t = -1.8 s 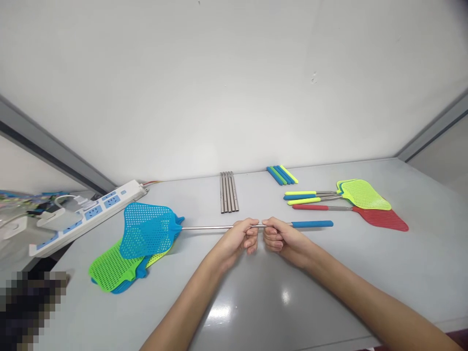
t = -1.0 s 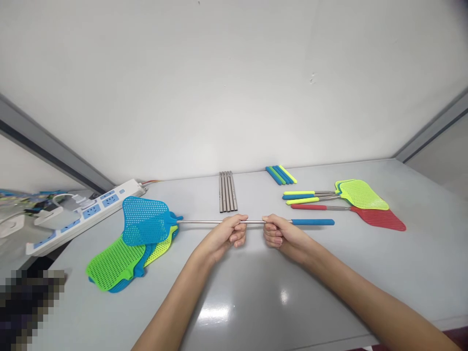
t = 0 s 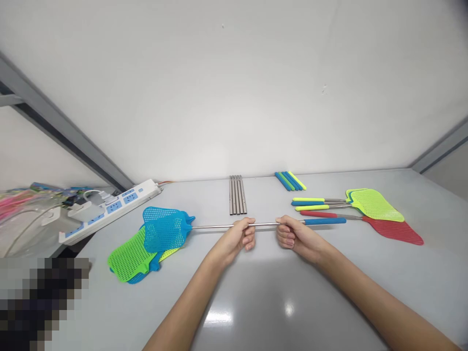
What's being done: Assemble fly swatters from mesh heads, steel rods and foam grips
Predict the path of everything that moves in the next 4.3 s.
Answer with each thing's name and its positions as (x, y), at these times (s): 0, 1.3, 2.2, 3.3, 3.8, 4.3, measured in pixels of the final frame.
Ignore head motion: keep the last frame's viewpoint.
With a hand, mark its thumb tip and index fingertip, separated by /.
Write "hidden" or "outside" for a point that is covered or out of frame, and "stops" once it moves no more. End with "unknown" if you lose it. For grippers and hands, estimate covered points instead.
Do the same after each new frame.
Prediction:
blue fly swatter with telescopic steel rod and blue grip: (230, 226) (224, 230) (225, 230) (220, 232) stops
left hand: (255, 219)/(246, 233) (264, 223)/(268, 245) (260, 224)/(265, 248) (261, 220)/(264, 248) (260, 225)/(266, 253) (255, 225)/(251, 251)
right hand: (278, 220)/(291, 231) (271, 222)/(274, 241) (274, 224)/(276, 243) (271, 221)/(278, 238) (266, 229)/(270, 252) (265, 231)/(273, 250)

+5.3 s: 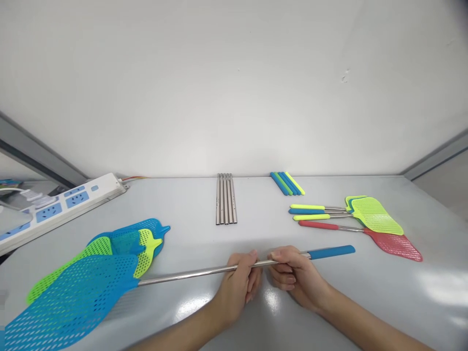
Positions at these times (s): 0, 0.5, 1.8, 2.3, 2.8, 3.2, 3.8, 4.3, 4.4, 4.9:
blue fly swatter with telescopic steel rod and blue grip: (207, 272) (210, 258) (212, 239) (210, 240) (214, 241) (210, 244) (182, 279) (174, 272) (174, 272) (182, 268)
left hand: (255, 250)/(247, 292) (250, 241)/(240, 279) (240, 225)/(228, 255) (240, 226)/(229, 256) (241, 224)/(232, 256) (251, 233)/(241, 259) (269, 262)/(271, 296) (262, 260)/(260, 291) (261, 259)/(258, 289) (265, 252)/(253, 286)
right hand: (273, 255)/(291, 269) (280, 247)/(297, 257) (290, 232)/(306, 245) (291, 229)/(306, 244) (292, 222)/(305, 245) (285, 225)/(294, 249) (269, 255)/(271, 290) (262, 259)/(276, 285) (263, 258)/(277, 284) (266, 252)/(279, 276)

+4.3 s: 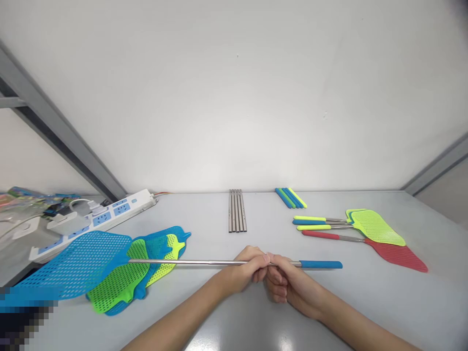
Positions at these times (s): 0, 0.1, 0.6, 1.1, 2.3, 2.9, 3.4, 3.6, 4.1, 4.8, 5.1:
blue fly swatter with telescopic steel rod and blue grip: (200, 262) (200, 262) (206, 259) (209, 258) (213, 256) (212, 258) (212, 254) (213, 255) (212, 255) (214, 241) (213, 251)
left hand: (270, 257)/(269, 284) (269, 256)/(267, 282) (272, 250)/(263, 279) (271, 250)/(263, 274) (267, 247)/(255, 266) (266, 246)/(255, 266) (267, 244)/(255, 267) (267, 243)/(256, 268) (273, 247)/(262, 267) (270, 250)/(263, 258) (274, 254)/(265, 264)
right hand: (270, 256)/(282, 279) (270, 255)/(283, 278) (273, 251)/(285, 272) (276, 248)/(287, 266) (284, 248)/(296, 259) (286, 246)/(300, 257) (283, 243)/(298, 262) (284, 242)/(298, 263) (283, 241)/(296, 265) (284, 239)/(294, 260) (282, 244)/(293, 266)

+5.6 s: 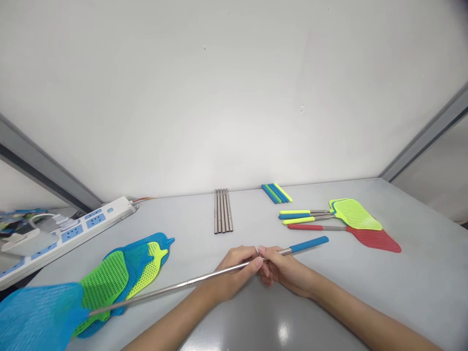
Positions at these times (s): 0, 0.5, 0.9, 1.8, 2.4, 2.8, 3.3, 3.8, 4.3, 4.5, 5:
blue fly swatter with telescopic steel rod and blue grip: (190, 282) (191, 283) (193, 286) (187, 285) (189, 283) (190, 282) (196, 277) (197, 276) (198, 274) (198, 273) (199, 266)
left hand: (264, 258)/(269, 277) (263, 257)/(272, 279) (267, 269)/(272, 287) (259, 255)/(247, 275) (256, 252)/(244, 274) (254, 251)/(243, 274) (253, 249)/(242, 272) (251, 247)/(241, 271) (250, 247)/(240, 269) (250, 247)/(239, 268) (249, 244)/(237, 264)
right hand: (263, 245)/(270, 274) (261, 246)/(275, 270) (260, 254)/(273, 289) (265, 252)/(281, 261) (268, 246)/(284, 255) (269, 244)/(285, 251) (273, 238)/(289, 248) (275, 234)/(291, 244) (277, 233)/(295, 242) (278, 232)/(296, 240) (280, 230)/(296, 242)

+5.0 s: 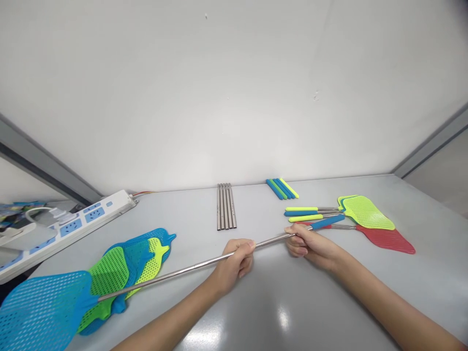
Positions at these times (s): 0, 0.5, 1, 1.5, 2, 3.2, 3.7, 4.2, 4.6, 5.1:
blue fly swatter with telescopic steel rod and blue grip: (200, 265) (196, 252) (189, 261) (187, 261) (183, 265) (181, 268) (180, 269) (181, 268) (184, 270) (187, 266)
left hand: (254, 243)/(241, 264) (247, 235)/(236, 259) (263, 247)/(256, 272) (261, 247)/(267, 276) (260, 249)/(267, 274) (261, 246)/(265, 273) (260, 247)/(259, 273) (260, 246)/(262, 276) (261, 247)/(262, 276) (260, 245)/(264, 253)
right hand: (286, 228)/(304, 241) (281, 231)/(294, 251) (275, 244)/(278, 274) (276, 242)/(276, 274) (273, 242)/(275, 272) (273, 242)/(277, 271) (274, 241)/(278, 268) (273, 240)/(275, 269) (276, 239)/(271, 273) (273, 241)/(261, 261)

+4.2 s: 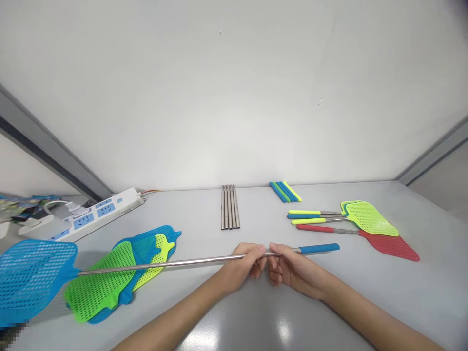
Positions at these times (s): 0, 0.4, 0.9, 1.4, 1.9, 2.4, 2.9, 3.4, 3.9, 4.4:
left hand: (264, 245)/(265, 275) (264, 245)/(265, 274) (264, 244)/(267, 252) (264, 243)/(268, 249) (265, 242)/(268, 250) (265, 245)/(271, 261) (264, 245)/(251, 266) (263, 247)/(249, 273) (261, 246)/(247, 270) (259, 245)/(243, 266)
right hand: (276, 239)/(278, 267) (279, 238)/(274, 272) (276, 240)/(264, 260) (275, 240)/(269, 253) (275, 239)/(268, 251) (276, 239)/(275, 263) (275, 245)/(290, 262) (277, 247)/(294, 259) (282, 243)/(298, 254) (287, 239)/(304, 250)

